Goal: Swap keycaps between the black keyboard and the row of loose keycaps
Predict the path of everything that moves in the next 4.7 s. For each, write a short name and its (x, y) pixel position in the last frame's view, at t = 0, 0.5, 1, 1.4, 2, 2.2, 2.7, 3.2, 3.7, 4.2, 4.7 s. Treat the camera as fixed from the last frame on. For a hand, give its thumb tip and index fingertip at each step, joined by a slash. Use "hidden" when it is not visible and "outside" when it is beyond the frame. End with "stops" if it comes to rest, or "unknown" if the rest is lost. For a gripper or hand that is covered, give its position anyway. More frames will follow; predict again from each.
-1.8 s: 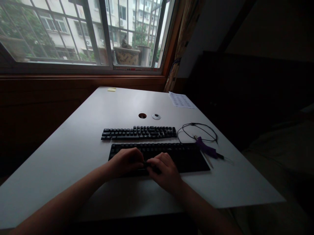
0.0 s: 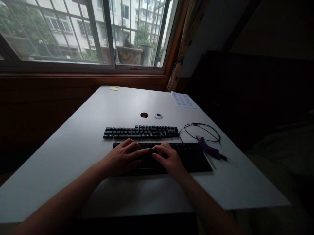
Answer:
left hand: (140, 160)/(150, 150) (135, 152)/(143, 147) (137, 157)/(144, 154) (137, 158)/(144, 155) (137, 158)/(143, 155) (137, 157)/(143, 155) (137, 157)/(142, 155) (137, 157)/(142, 155) (136, 157)/(142, 155) (134, 153)/(139, 149) (133, 156)/(139, 145)
right hand: (153, 153)/(152, 151) (152, 155)/(151, 152) (151, 157)/(150, 153) (151, 156)/(150, 152) (151, 157)/(148, 151) (150, 156)/(147, 154) (152, 154)/(150, 151) (152, 154)/(150, 153) (151, 155)/(148, 153) (150, 162)/(147, 153) (150, 164)/(146, 156)

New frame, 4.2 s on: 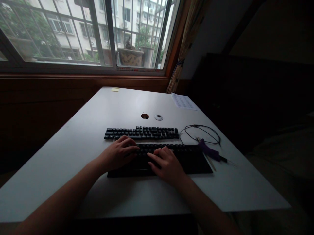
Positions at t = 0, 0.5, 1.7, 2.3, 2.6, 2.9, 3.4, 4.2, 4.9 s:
black keycap: hidden hidden hidden hidden hidden hidden (134, 128) (134, 124) (146, 159)
left hand: (135, 154)/(140, 150) (134, 156)/(140, 146) (133, 156)/(139, 145) (134, 155)/(139, 146) (131, 140)/(133, 138) (131, 126)/(132, 126) (137, 127)/(136, 127) (135, 125)/(134, 124) (145, 159)/(145, 158)
right hand: (150, 163)/(148, 154) (150, 165)/(146, 157) (148, 175)/(148, 157) (150, 171)/(150, 156) (150, 170)/(150, 157) (155, 167)/(153, 158) (170, 159)/(167, 155) (170, 157)/(167, 155) (152, 164)/(152, 161)

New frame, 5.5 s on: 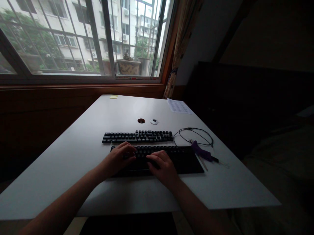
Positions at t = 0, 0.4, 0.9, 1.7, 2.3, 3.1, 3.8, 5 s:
black keycap: (147, 160) (154, 153) (154, 153) (147, 157) (150, 155) hidden hidden hidden
left hand: (135, 157)/(135, 153) (110, 155)/(112, 148) (111, 158)/(113, 146) (111, 158)/(113, 146) (111, 158)/(114, 147) stops
right hand: (150, 162)/(147, 158) (157, 155)/(155, 151) (156, 155)/(155, 151) (150, 159)/(146, 155) (153, 159)/(148, 152) (153, 162)/(149, 156) (155, 161)/(150, 156) (145, 174)/(146, 157)

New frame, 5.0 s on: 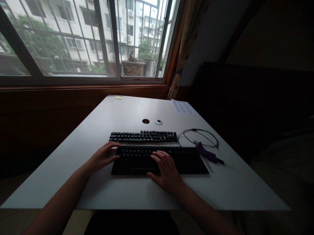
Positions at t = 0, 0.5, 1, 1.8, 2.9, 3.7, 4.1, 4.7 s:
black keycap: hidden hidden hidden hidden (140, 132) (139, 130) (146, 146) (148, 151)
left hand: (118, 156)/(121, 147) (118, 156)/(121, 147) (118, 156)/(121, 147) (117, 152)/(120, 146) (141, 131)/(141, 130) (139, 130)/(139, 129) (144, 147)/(145, 143) (146, 153)/(145, 149)
right hand: (150, 173)/(151, 156) (154, 173)/(152, 158) (155, 173)/(153, 157) (155, 174)/(153, 157) (167, 166)/(166, 156) (168, 164)/(165, 157) (162, 152)/(158, 147) (153, 157)/(148, 148)

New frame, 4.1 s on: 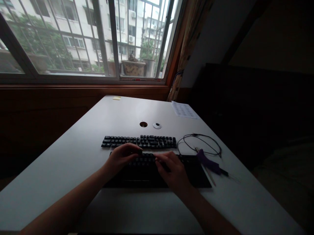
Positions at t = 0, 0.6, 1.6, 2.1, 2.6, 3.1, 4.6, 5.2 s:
black keycap: (140, 154) (142, 161) (142, 161) (142, 160) (145, 165) (151, 163) (154, 163) (154, 163)
left hand: (138, 156)/(139, 151) (140, 163)/(139, 157) (140, 165)/(140, 159) (139, 163)/(139, 158) (142, 168)/(143, 158) (139, 162)/(141, 155) (137, 166)/(145, 159) (140, 173)/(152, 162)
right hand: (159, 162)/(154, 156) (148, 168)/(142, 157) (151, 169)/(144, 159) (154, 170)/(146, 164) (149, 168)/(148, 162) (154, 165)/(152, 162) stops

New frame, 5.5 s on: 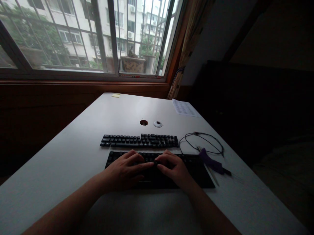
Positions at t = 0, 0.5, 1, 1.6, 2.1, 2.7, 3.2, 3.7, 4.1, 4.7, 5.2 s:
black keycap: hidden hidden hidden hidden hidden hidden hidden hidden (138, 137) (138, 136) (136, 131)
left hand: (141, 176)/(154, 164) (137, 164)/(142, 163) (138, 164)/(140, 165) (136, 162)/(140, 161) (135, 162)/(140, 155) (137, 166)/(141, 155) (136, 165)/(140, 154) (137, 157)/(139, 152) (139, 132)/(139, 133) (141, 134)/(140, 133) (137, 131)/(137, 130)
right hand: (158, 165)/(156, 162) (156, 167)/(155, 165) (156, 167)/(155, 165) (157, 162)/(155, 155) (155, 163)/(153, 153) (156, 189)/(153, 169) (156, 187)/(153, 169) (156, 186)/(154, 167) (159, 186)/(158, 172) (169, 176)/(170, 167) (171, 174)/(171, 166)

